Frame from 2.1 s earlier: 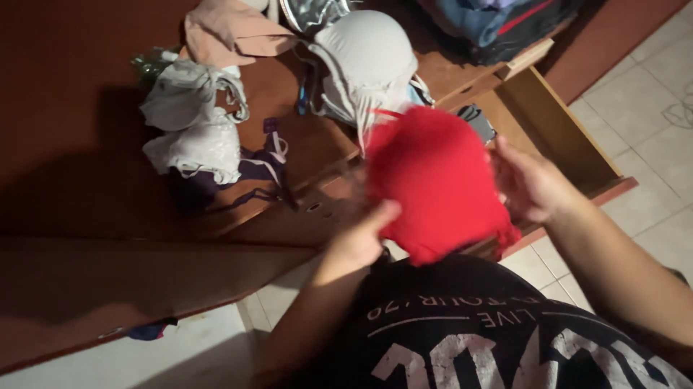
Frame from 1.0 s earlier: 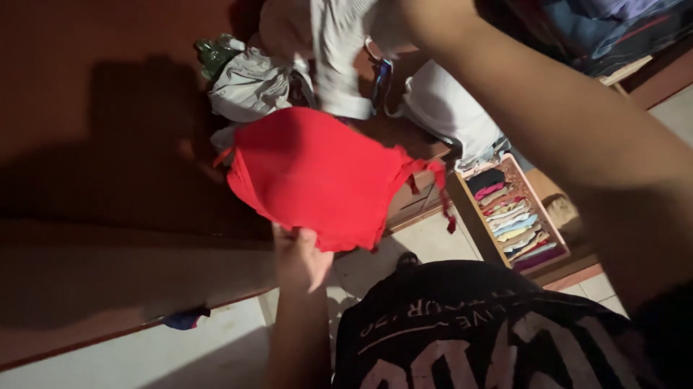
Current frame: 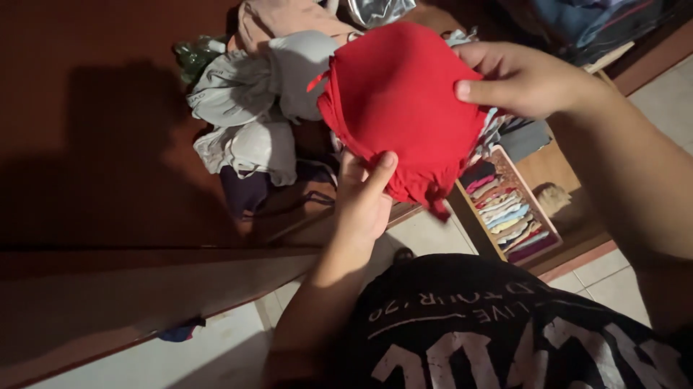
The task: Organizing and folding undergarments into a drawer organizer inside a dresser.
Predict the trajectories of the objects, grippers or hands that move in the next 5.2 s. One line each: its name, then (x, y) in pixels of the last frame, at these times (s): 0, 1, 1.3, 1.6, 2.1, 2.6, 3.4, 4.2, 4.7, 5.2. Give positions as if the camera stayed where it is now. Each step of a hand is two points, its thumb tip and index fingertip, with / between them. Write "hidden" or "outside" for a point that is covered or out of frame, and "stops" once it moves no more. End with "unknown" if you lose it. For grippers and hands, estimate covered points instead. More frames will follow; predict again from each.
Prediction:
red bra: (401, 106) (353, 231) (375, 234) (416, 234) (442, 261) (471, 281) (450, 238) (417, 237) (440, 177) (423, 167)
plain white padded bra: (303, 70) (309, 68) (358, 31) (399, 112) (476, 103) (464, 183) (494, 172) (437, 89) (438, 87) (415, 101)
left hand: (398, 156)/(378, 127) (343, 265)/(344, 250) (366, 274)/(344, 212) (424, 264)/(411, 192) (438, 285)/(434, 226) (464, 290)/(453, 271) (432, 248)/(429, 222) (397, 254)/(395, 230) (430, 186)/(431, 119) (411, 182)/(408, 144)
right hand: (457, 91)/(440, 86) (371, 85)/(329, 45) (403, 47)/(388, 39) (453, 132)/(441, 123) (487, 128)/(477, 152) (527, 165)/(494, 160) (535, 196)/(494, 188) (459, 114)/(462, 137) (449, 137)/(452, 154) (418, 89)/(413, 70)

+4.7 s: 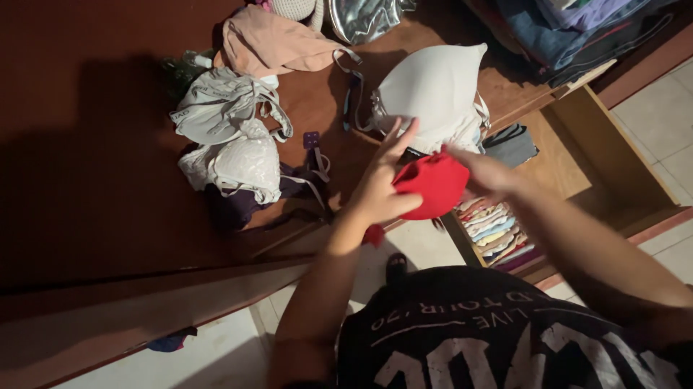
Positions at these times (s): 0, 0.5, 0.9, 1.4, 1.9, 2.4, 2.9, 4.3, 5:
red bra: (431, 186) (415, 176) (376, 185) (358, 162) (325, 103) (331, 153) (450, 133) (445, 94) (444, 92)
plain white padded bra: (433, 95) (410, 108) (407, 109) (422, 115) stops
light grey bra with logo band: (222, 106) (222, 106) (222, 106) (222, 106) (222, 106) (222, 106) (222, 106) (222, 106) (219, 39)
left hand: (421, 196)/(425, 128) (401, 190)/(401, 152) (360, 194)/(361, 180) (343, 174)/(344, 155) (261, 158)/(246, 135) (308, 181)/(315, 183) (408, 161)/(416, 137) (297, 141)/(286, 124) outside
right hand: (442, 145)/(444, 161) (413, 95)/(408, 74) (408, 101)/(404, 62) (421, 107)/(417, 88) (353, 97)/(345, 62) (390, 157)/(359, 119) (510, 112)/(490, 85) (439, 89)/(432, 53) (466, 83)/(466, 49)

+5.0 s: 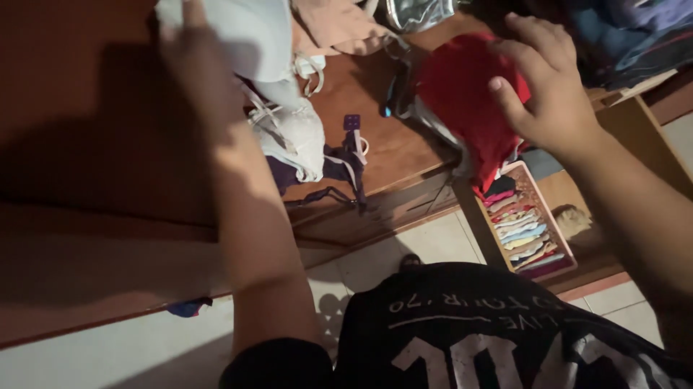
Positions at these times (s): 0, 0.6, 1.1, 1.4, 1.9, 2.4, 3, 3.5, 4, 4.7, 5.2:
red bra: (471, 92) (510, 67) stops
light grey bra with logo band: (238, 38) (426, 106) (543, 210) (579, 212) (570, 130) (469, 61) (455, 82) (452, 72) (452, 72) (452, 72) (439, 52)
white lace bra: (290, 135) (290, 135) (290, 135) (290, 135) (290, 135) (290, 135) (290, 135) (267, 118) (269, 58) (369, 126) (436, 205)
left hand: outside (339, 100)/(361, 87) (480, 145)/(478, 146) (533, 198)/(549, 175) (533, 133)/(538, 116) (441, 57)/(414, 58) (402, 115)/(382, 87) (292, 99)/(289, 97) (252, 55)/(240, 45) (346, 134)/(337, 117) (426, 196)/(416, 171)
right hand: (495, 82)/(496, 45) (504, 150)/(478, 118) (665, 252)/(619, 236) (618, 194)/(599, 173) (655, 128)/(594, 114) (509, 12)/(502, 13) (453, 68)/(457, 31) (449, 66)/(448, 25) (454, 89)/(447, 55) (447, 130)/(457, 57) (475, 96)/(435, 36)

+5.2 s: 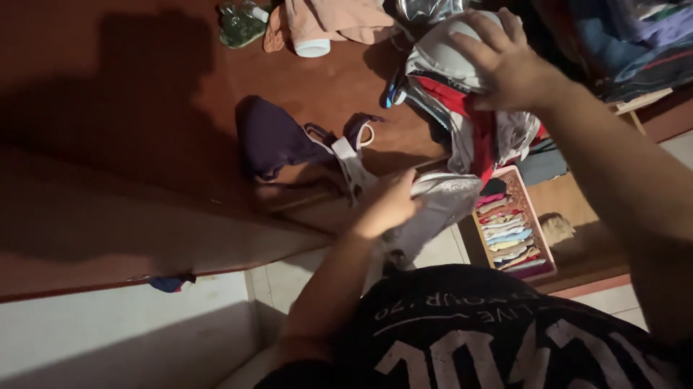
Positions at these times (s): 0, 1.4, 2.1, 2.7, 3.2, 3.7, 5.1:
light grey bra with logo band: (455, 54) (443, 26) (462, 36) (462, 36) hidden hidden hidden
white lace bra: (431, 211) (430, 203) (426, 176) (479, 151) (506, 35) (470, 51) (474, 26)
dark purple bra: (276, 138) (276, 138) (276, 138) (276, 138) (276, 138) (276, 138) (588, 153)
left hand: (421, 201)/(414, 173) (400, 190)/(402, 192) (393, 173)/(412, 170) (434, 157)/(441, 143) (470, 10)/(421, 18) (419, 47)/(403, 55) (512, 165)/(542, 125)
right hand: (482, 105)/(452, 37) (473, 85)/(442, 24) (456, 127)/(457, 66) (523, 158)/(508, 161) (609, 19)/outside (470, 57)/(465, 15) (585, 136)/(580, 125)

